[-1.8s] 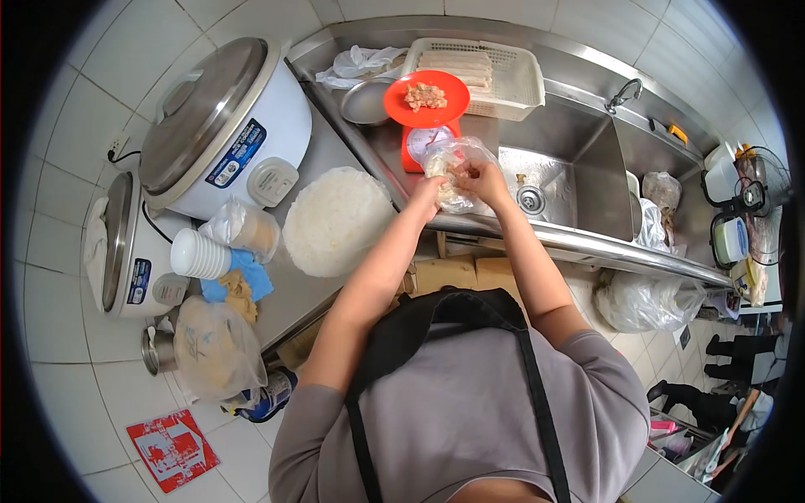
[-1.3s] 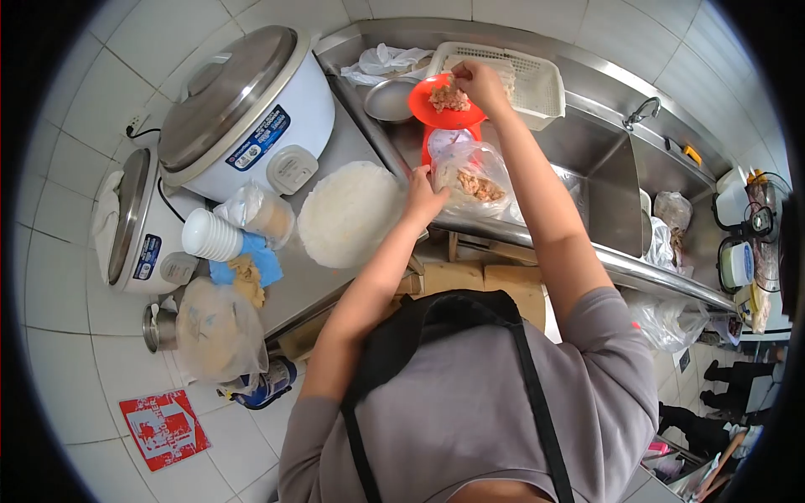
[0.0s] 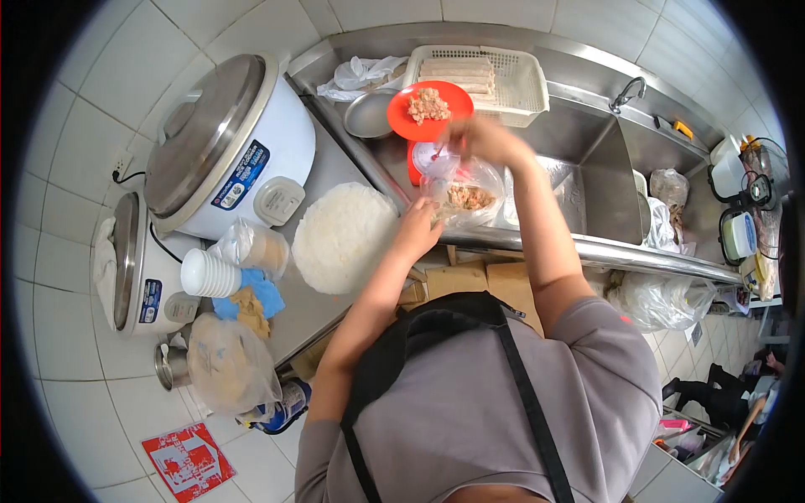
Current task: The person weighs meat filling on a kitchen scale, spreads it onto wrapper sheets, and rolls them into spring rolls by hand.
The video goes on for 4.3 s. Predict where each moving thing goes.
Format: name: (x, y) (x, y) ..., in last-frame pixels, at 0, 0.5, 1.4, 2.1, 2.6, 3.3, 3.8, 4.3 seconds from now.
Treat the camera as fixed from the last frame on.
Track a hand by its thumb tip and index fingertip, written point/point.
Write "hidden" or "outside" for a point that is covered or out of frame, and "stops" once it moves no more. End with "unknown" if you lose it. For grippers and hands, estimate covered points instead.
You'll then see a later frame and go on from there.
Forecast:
portion of pink meat filling: (428, 106) (425, 106) (366, 157) (343, 235) (343, 233) (330, 248) (331, 249) (336, 241)
left hand: (442, 221)/(437, 205) (413, 233)/(410, 214) (279, 308)/(278, 299) (337, 244)/(334, 236) (348, 250)/(334, 228) (328, 265)/(318, 249) (317, 269)/(312, 259) (329, 250)/(319, 242)
right hand: (456, 155)/(442, 149) (439, 113)/(428, 96) (360, 169)/(351, 166) (344, 234)/(336, 228) (353, 243)/(342, 227) (333, 253)/(328, 245) (325, 266)/(319, 256) (340, 252)/(335, 241)

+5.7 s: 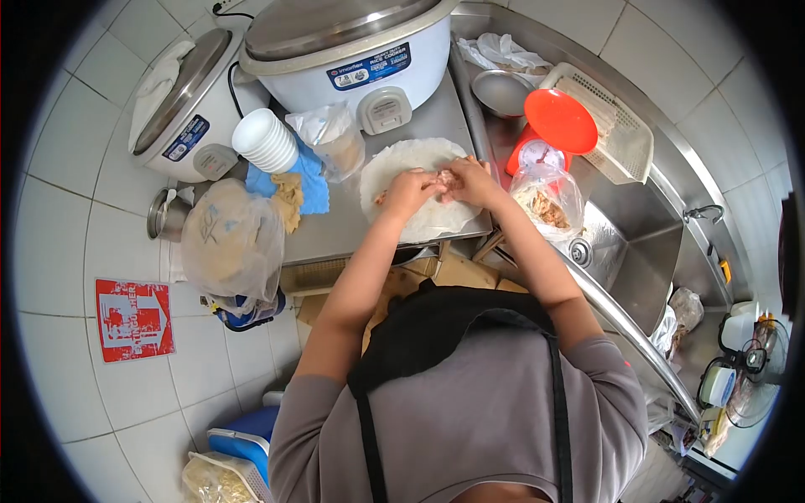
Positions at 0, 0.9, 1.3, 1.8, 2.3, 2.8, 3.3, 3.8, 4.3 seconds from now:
portion of pink meat filling: (435, 184) (429, 188) (433, 184) (413, 190) (408, 191) (408, 193) (413, 191) (428, 188) (419, 189)
left hand: (440, 187)/(437, 181) (457, 197)/(456, 178) (429, 197)/(428, 179) (403, 205)/(401, 187) (383, 207)/(389, 184) (377, 196)/(378, 183) (404, 198)/(403, 184) (422, 194)/(420, 173) (429, 245)/(430, 228)
right hand: (446, 194)/(448, 178) (466, 194)/(463, 179) (448, 191)/(446, 180) (417, 198)/(415, 186) (397, 202)/(404, 188) (399, 204)/(402, 188) (428, 199)/(426, 187) (454, 192)/(453, 177) (468, 177)/(464, 167)

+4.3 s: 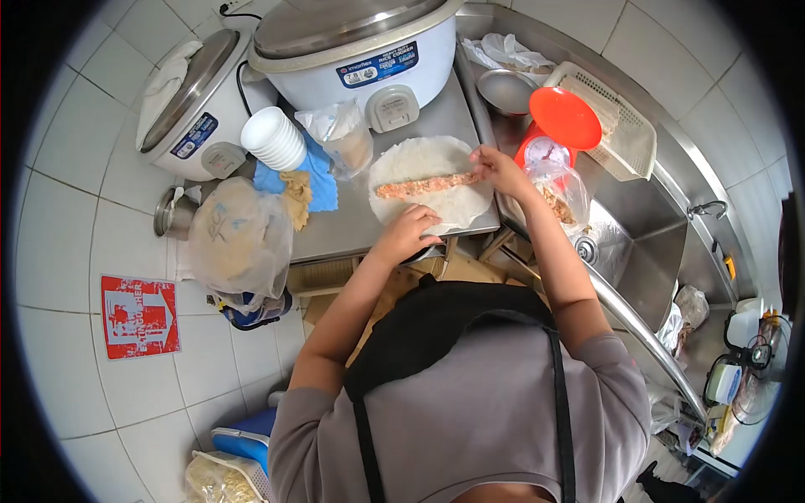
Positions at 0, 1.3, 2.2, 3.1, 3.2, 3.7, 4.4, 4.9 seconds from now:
round white spring roll wrapper: (430, 185) (426, 177) (431, 178) (428, 188) (428, 187) (434, 189) (436, 192) (428, 202)
left hand: (438, 241)/(439, 223) (403, 166)/(395, 164) (411, 146)/(410, 166) (413, 147)/(413, 166) (415, 149)/(412, 164) (426, 147)/(433, 163) (436, 219)/(433, 201) (406, 228)/(402, 210)
right hand: (475, 173)/(471, 164) (462, 158)/(456, 153) (393, 219)/(392, 205) (427, 212)/(424, 201) (431, 211)/(426, 197) (448, 209)/(441, 193) (466, 208)/(457, 191) (463, 213)/(457, 193)

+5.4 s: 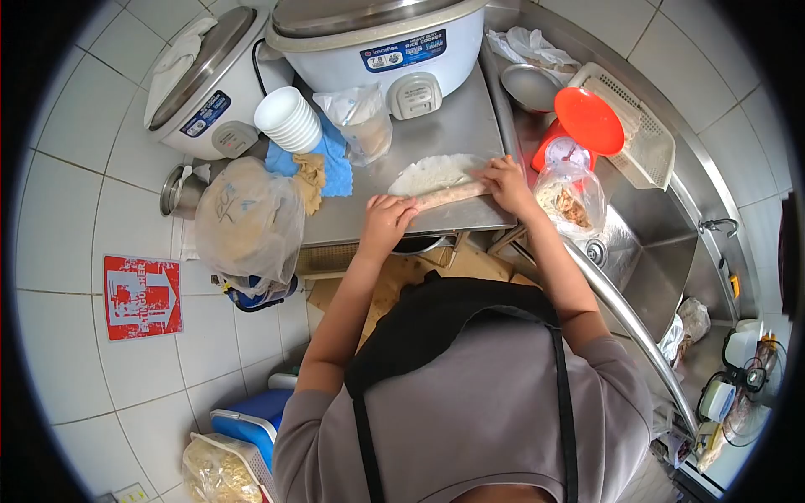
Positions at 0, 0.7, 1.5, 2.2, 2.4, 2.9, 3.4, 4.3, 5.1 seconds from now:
round white spring roll wrapper: (447, 187) (454, 175) (445, 178) (435, 186) (442, 186) (444, 191) (443, 184) (440, 156) (441, 184)
left hand: (411, 209)/(414, 200) (426, 198)/(425, 183) (406, 206)/(398, 193) (415, 208)/(408, 189) (424, 208)/(422, 191) (437, 209)/(436, 191) (436, 192)/(436, 178) (462, 159)/(454, 133) (479, 171)/(469, 173)
right hand: (481, 183)/(473, 177) (483, 110)/(490, 112) (408, 191)/(414, 181) (469, 183)/(474, 174) (473, 195)/(471, 183) (468, 188)/(467, 183) (447, 187)/(444, 183) (460, 167)/(442, 131) (473, 164)/(454, 155)

